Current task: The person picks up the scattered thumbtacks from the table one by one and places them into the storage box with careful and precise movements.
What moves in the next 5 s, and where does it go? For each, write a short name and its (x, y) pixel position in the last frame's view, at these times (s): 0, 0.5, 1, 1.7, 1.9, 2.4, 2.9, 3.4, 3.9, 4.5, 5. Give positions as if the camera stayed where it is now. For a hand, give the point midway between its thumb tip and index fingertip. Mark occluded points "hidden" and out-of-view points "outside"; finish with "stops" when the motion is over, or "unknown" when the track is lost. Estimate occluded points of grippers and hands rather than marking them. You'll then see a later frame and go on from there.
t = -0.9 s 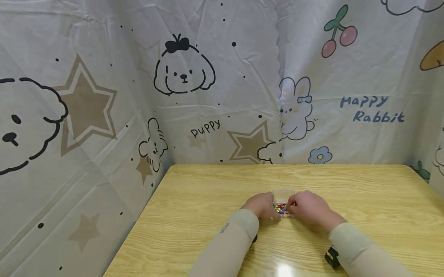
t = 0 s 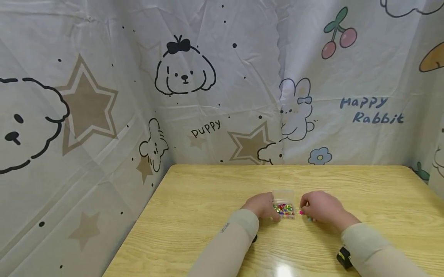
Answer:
red thumbtack: (304, 209) (303, 208) (293, 204) hidden hidden hidden hidden hidden hidden hidden hidden
colored thumbtack: hidden hidden hidden hidden (307, 212) (306, 211) (306, 210) (299, 206) (291, 207) hidden hidden
right hand: (295, 207) (296, 205) (286, 203) (294, 201) (299, 204) (299, 207) (298, 206) (292, 204) (285, 206) (292, 201) (297, 204)

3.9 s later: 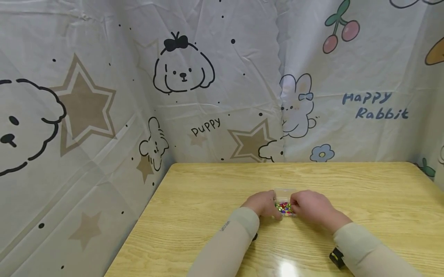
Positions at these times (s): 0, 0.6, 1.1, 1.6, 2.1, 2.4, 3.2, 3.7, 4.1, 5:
colored thumbtack: hidden hidden (306, 208) (305, 205) (297, 204) (293, 207) hidden hidden hidden hidden
colored thumbtack: hidden hidden hidden hidden hidden hidden hidden (310, 209) (309, 208) (294, 205)
right hand: (286, 205) (293, 200) (299, 202) (298, 202) (291, 203) (287, 206) (291, 199) (303, 202) (303, 205) (288, 205)

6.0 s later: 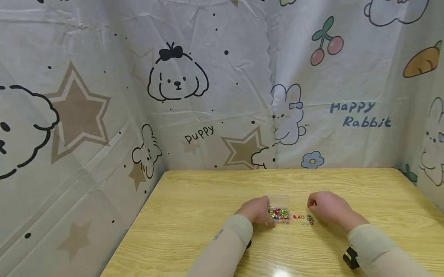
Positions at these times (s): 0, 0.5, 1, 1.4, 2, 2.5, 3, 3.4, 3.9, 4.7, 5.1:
green thumbtack: (309, 217) (309, 217) (307, 214) (291, 211) (285, 212) hidden hidden hidden hidden hidden hidden
colored thumbtack: hidden hidden hidden hidden hidden hidden (307, 217) (305, 215) (301, 213) (286, 212) (285, 213)
right hand: (302, 205) (303, 210) (299, 209) (285, 211) (279, 212) (287, 206) (300, 209) (300, 212) (294, 209) (280, 210) (279, 209)

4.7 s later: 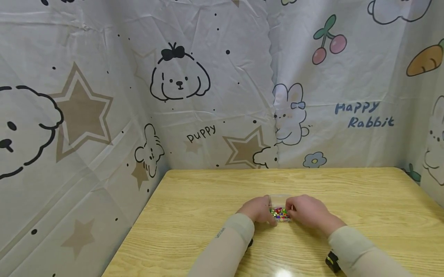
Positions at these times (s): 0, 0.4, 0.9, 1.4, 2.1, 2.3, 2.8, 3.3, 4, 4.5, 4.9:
colored thumbtack: hidden hidden (305, 219) (305, 216) (292, 210) (290, 210) (286, 212) hidden hidden hidden hidden
colored thumbtack: hidden hidden hidden (301, 216) hidden hidden hidden hidden (299, 216) (295, 213) (288, 212)
right hand: (281, 210) (281, 209) (294, 207) (299, 212) (285, 208) (282, 208) (279, 212) (289, 207) (292, 212) (288, 209) (281, 209)

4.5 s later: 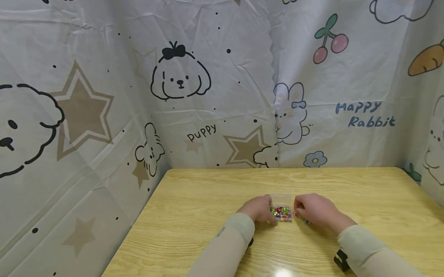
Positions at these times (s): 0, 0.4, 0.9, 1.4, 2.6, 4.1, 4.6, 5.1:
colored thumbtack: hidden hidden hidden (300, 214) (289, 211) hidden hidden hidden

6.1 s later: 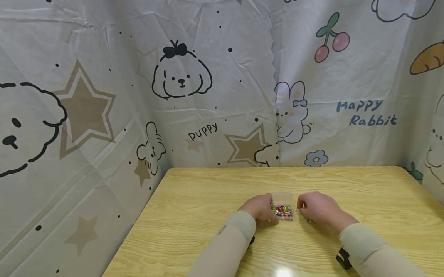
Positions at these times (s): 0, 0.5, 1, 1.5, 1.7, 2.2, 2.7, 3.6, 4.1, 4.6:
colored thumbtack: hidden (301, 213) (294, 211) (289, 211) (288, 211) hidden hidden hidden hidden hidden
light blue thumbtack: hidden hidden hidden hidden hidden hidden (305, 220) (291, 211) (289, 211) hidden
right hand: (293, 206) (294, 210) (288, 208) (282, 209) (281, 210) (294, 210) (299, 215) (284, 209) (283, 210) (292, 207)

